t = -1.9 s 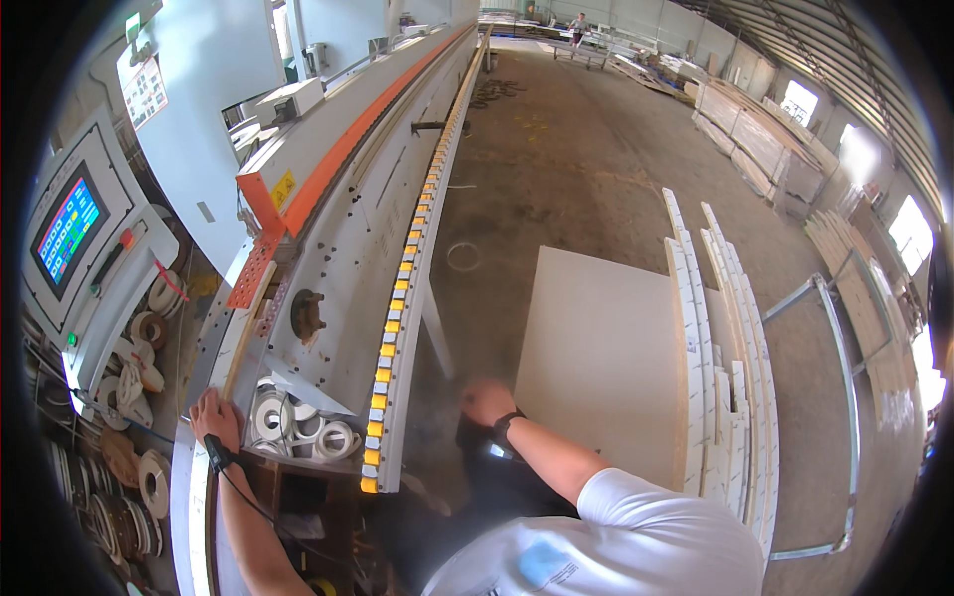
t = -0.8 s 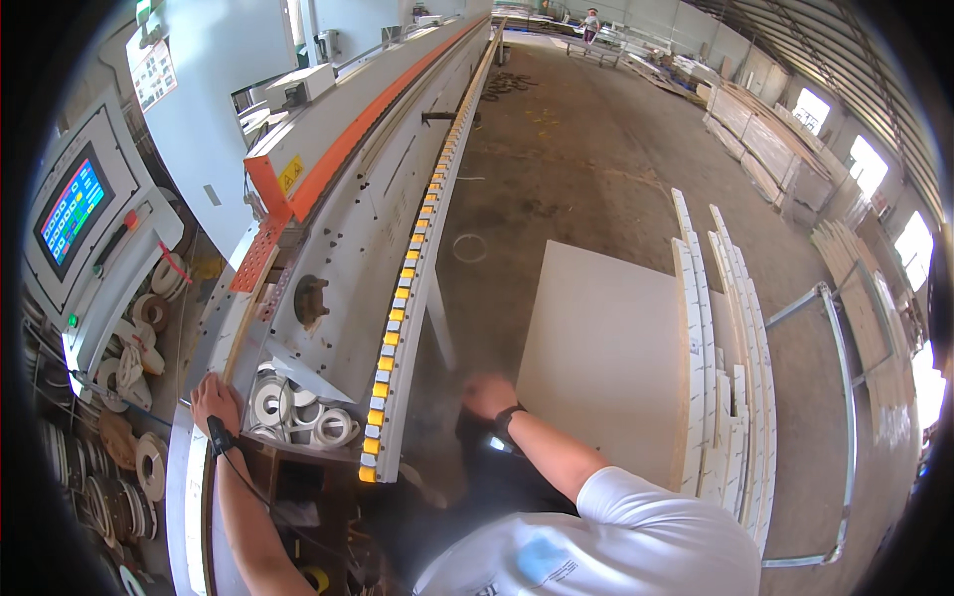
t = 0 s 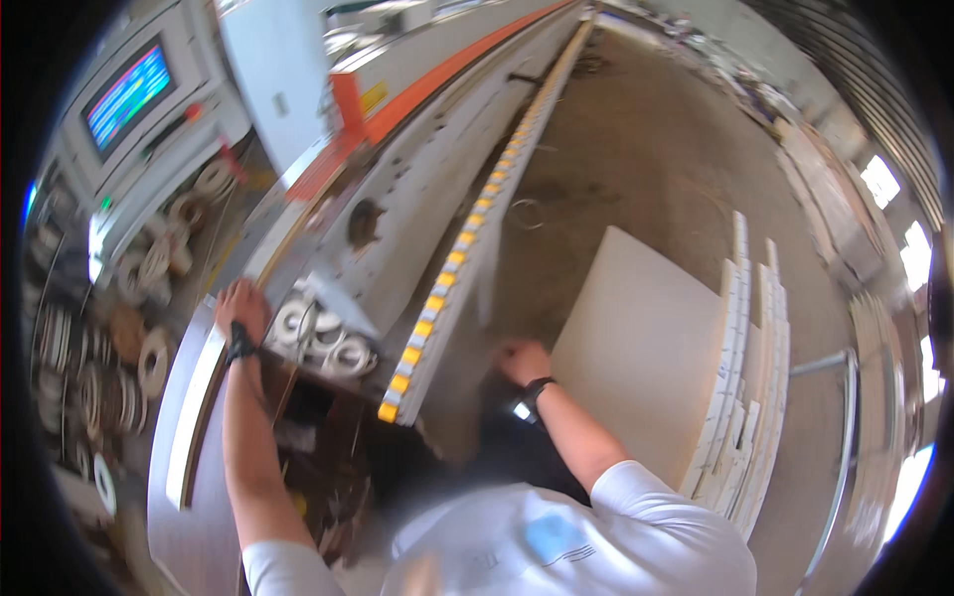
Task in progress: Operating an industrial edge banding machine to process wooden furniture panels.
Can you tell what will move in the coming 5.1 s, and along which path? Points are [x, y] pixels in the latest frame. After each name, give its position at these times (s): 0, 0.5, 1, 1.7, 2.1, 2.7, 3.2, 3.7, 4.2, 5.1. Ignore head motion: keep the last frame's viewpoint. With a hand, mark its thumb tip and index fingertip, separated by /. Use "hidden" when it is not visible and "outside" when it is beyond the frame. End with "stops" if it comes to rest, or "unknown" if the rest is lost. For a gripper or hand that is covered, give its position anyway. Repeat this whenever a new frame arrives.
long narrow white wooden strip: [253, 274] [228, 335] [229, 336] [229, 330] [253, 287] [271, 255] [295, 223] [314, 196] [314, 196] hidden
left hand: [254, 282]/[251, 280] [257, 284]/[255, 278] [258, 284]/[256, 277] [261, 283]/[257, 282] [287, 241]/[285, 237] [249, 316]/[234, 297] [250, 297]/[248, 293] [222, 299]/[216, 286] [240, 291]/[239, 270] [262, 295]/[263, 286]
right hand: [503, 351]/[507, 347] [505, 351]/[510, 344] [507, 351]/[511, 343] [506, 352]/[510, 346] [505, 353]/[509, 349] [504, 347]/[507, 346] [506, 349]/[511, 349] [517, 347]/[520, 347] [494, 308]/[506, 322] [485, 336]/[505, 330]

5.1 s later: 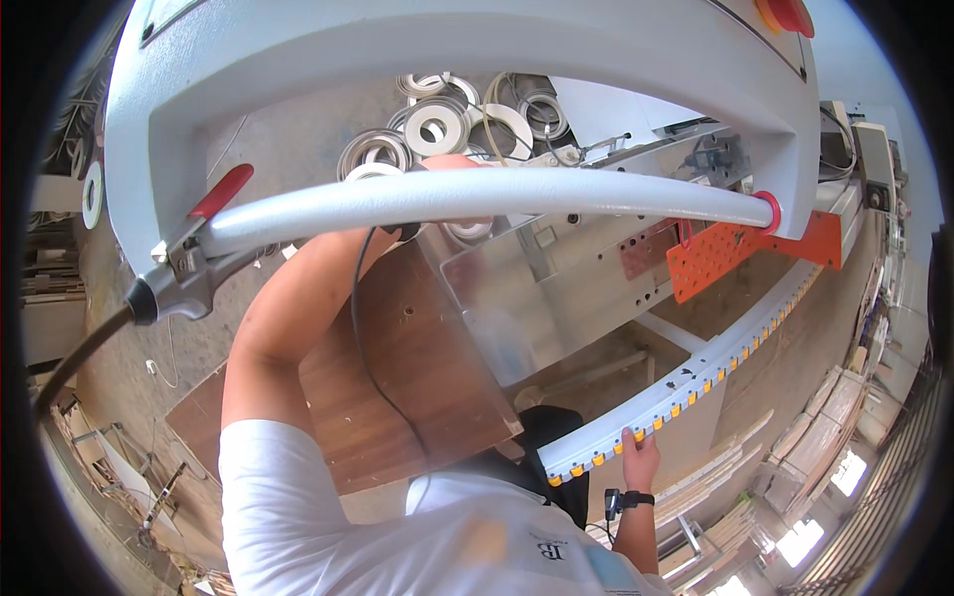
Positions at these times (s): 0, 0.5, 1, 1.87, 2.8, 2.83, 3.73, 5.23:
left hand: [486, 216]/[487, 187] [493, 378]/[500, 368] [468, 363]/[478, 354] [461, 275]/[450, 253] [469, 289]/[457, 278] [469, 290]/[458, 280] [477, 310]/[464, 294] [482, 317]/[464, 297]
right hand: [627, 430]/[636, 427] [626, 431]/[632, 430] [596, 439]/[589, 434] [612, 454]/[604, 447] [611, 447]/[598, 450] stops

